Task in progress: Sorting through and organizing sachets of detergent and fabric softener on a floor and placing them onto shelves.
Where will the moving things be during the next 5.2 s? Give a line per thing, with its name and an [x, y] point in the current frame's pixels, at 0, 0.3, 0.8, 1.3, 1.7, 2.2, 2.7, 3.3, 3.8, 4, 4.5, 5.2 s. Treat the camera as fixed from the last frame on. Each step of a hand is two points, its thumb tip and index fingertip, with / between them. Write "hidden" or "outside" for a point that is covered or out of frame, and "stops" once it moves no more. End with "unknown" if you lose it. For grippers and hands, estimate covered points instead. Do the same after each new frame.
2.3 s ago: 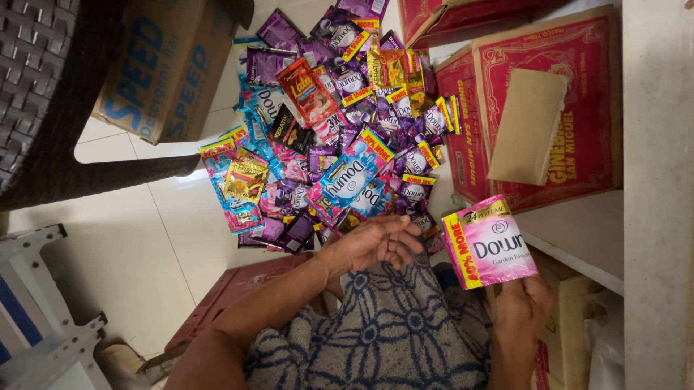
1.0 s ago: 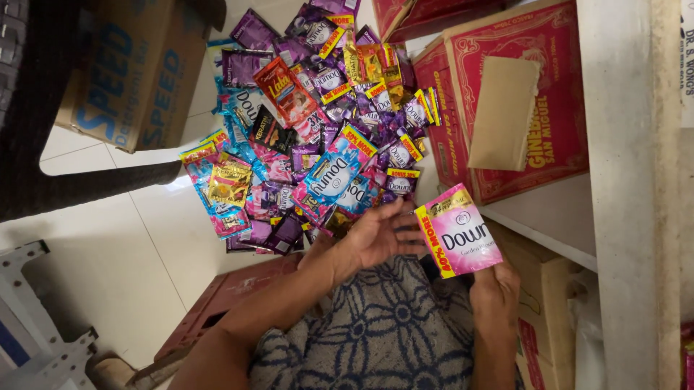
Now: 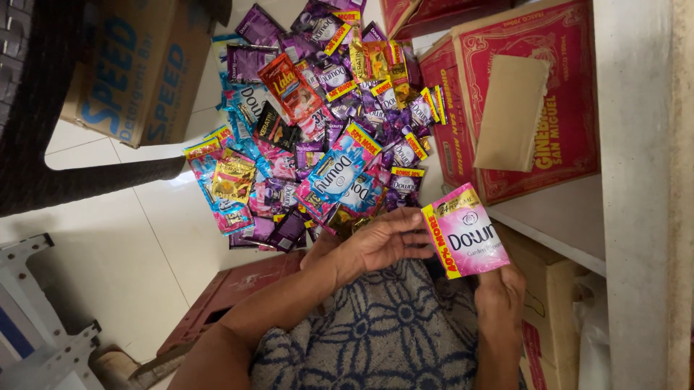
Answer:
pink Downy sachet: [468, 232] [467, 232] [465, 232] [464, 232] [459, 231] [454, 233] [441, 233] [406, 230] [420, 258] [419, 259] [414, 245] [421, 241]
left hand: [414, 216]/[425, 215] [419, 223]/[426, 214] [419, 224]/[426, 215] [419, 226]/[426, 216] [416, 223]/[426, 211] [412, 220]/[426, 204] [399, 217]/[429, 211] [355, 193]/[428, 189] [371, 218]/[446, 227] [379, 219]/[450, 239] [362, 200]/[415, 216] [382, 230]/[393, 226]
right hand: [487, 251]/[473, 255] [485, 252]/[472, 250] [484, 252]/[471, 245] [482, 249]/[468, 251] [480, 251]/[465, 254] [475, 248]/[464, 246] [468, 249]/[460, 227] [416, 272]/[420, 225] [469, 246]/[472, 241] [471, 248]/[470, 246] [478, 246]/[480, 244] [475, 247]/[476, 243]

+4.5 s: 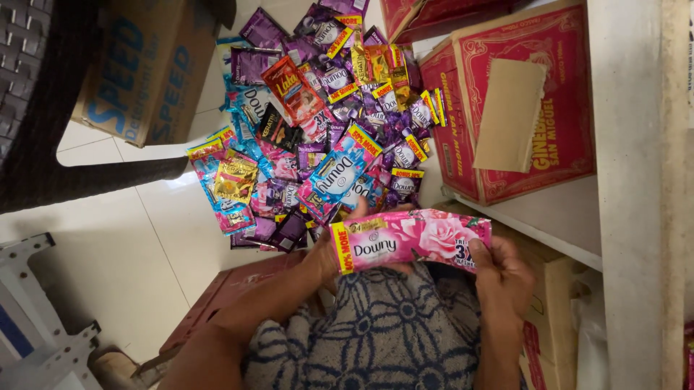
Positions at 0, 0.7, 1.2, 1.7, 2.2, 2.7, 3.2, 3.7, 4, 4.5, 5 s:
pink Downy sachet: [412, 241] [419, 236] [419, 234] [408, 231] [387, 228] outside outside outside outside outside outside
left hand: [360, 195]/[413, 211] [380, 226]/[391, 221] [379, 223]/[391, 219] [354, 213]/[375, 211] [330, 216]/[346, 212] [606, 380]/[604, 348] outside outside outside outside outside
right hand: [476, 242]/[478, 239] [473, 243]/[474, 238] [471, 242]/[471, 235] [466, 241]/[469, 234] [465, 243]/[473, 231] outside outside outside outside outside outside

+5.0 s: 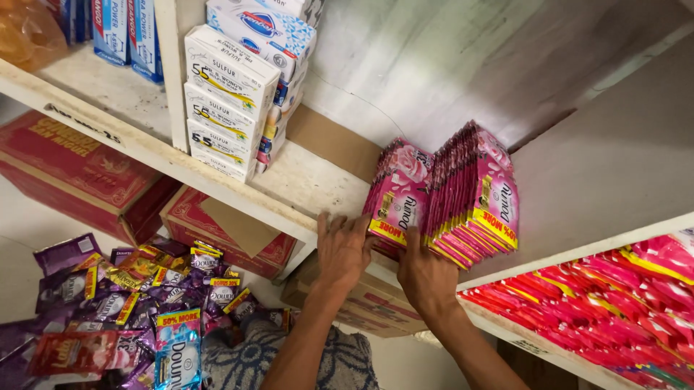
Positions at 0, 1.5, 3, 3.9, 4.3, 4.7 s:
pink Downy sachet: [400, 193] [400, 193] [390, 186] [386, 176] [401, 202] [404, 204]
left hand: [370, 240]/[369, 217] [364, 235]/[364, 215] [382, 227]/[378, 220] [378, 222]/[382, 180] [382, 233]/[399, 194] [398, 225]/[377, 187]
right hand: [403, 248]/[411, 231] [401, 267]/[414, 274] [371, 272]/[382, 254] [383, 176]/[387, 159] [380, 170]/[390, 140] [380, 159]/[399, 142]

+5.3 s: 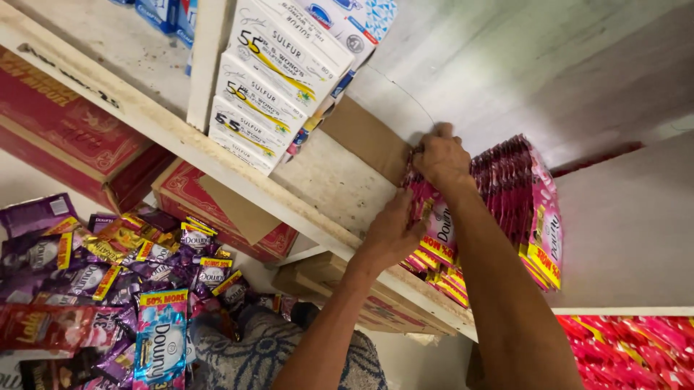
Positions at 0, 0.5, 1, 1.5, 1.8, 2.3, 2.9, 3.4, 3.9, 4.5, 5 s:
pink Downy sachet: [436, 208] [433, 209] [436, 210] [438, 210] [437, 208] [438, 206] [439, 207] [440, 211] [438, 211] [437, 207] [430, 193]
left hand: [424, 219]/[411, 190] [401, 199]/[391, 182] [402, 199]/[393, 183] [400, 201]/[395, 186] [402, 203]/[396, 186] [401, 207]/[404, 194] [392, 215]/[391, 189] [395, 217]/[393, 190] [400, 215]/[398, 192] [406, 218]/[407, 202] [386, 181]/[396, 177]
right hand: [416, 158]/[421, 144] [406, 165]/[417, 150] [410, 163]/[420, 146] [406, 159]/[413, 148] [409, 156]/[418, 142] [408, 157]/[409, 154] [408, 177]/[408, 162] [411, 177]/[409, 166] [405, 178]/[395, 166] [415, 140]/[423, 136] [399, 173]/[425, 148]

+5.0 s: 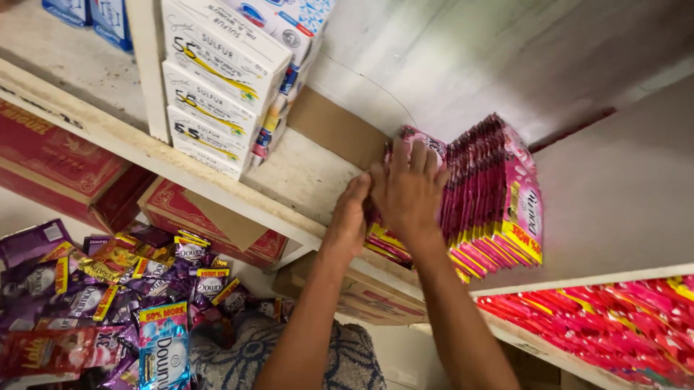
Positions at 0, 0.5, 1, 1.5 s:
left hand: [365, 176]/[377, 172] [364, 174]/[381, 176] [375, 173]/[399, 174] [413, 237]/[402, 170]
right hand: [376, 167]/[400, 140] [384, 187]/[414, 168] [395, 260]/[405, 236] [396, 265]/[399, 259]

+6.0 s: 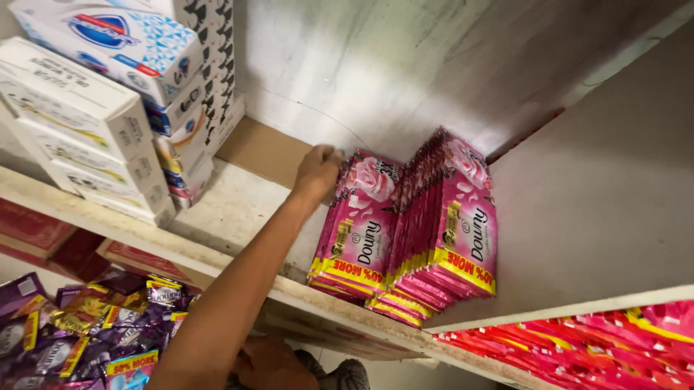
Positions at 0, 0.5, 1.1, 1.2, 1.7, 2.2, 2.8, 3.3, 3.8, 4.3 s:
left hand: [338, 152]/[334, 151] [355, 219]/[337, 187] [365, 287]/[369, 238] [367, 289]/[374, 243] [375, 238]/[361, 197] [381, 219]/[375, 178] [291, 279]/[296, 269] [272, 328]/[263, 297] outside outside
right hand: outside/[230, 389] outside/[223, 378] [261, 388]/[258, 369] [269, 388]/[266, 369] [283, 384]/[282, 366] [243, 344]/[247, 330] [299, 292]/[295, 282] [269, 295]/[230, 289] [208, 335]/[208, 328] [219, 337]/[222, 327]

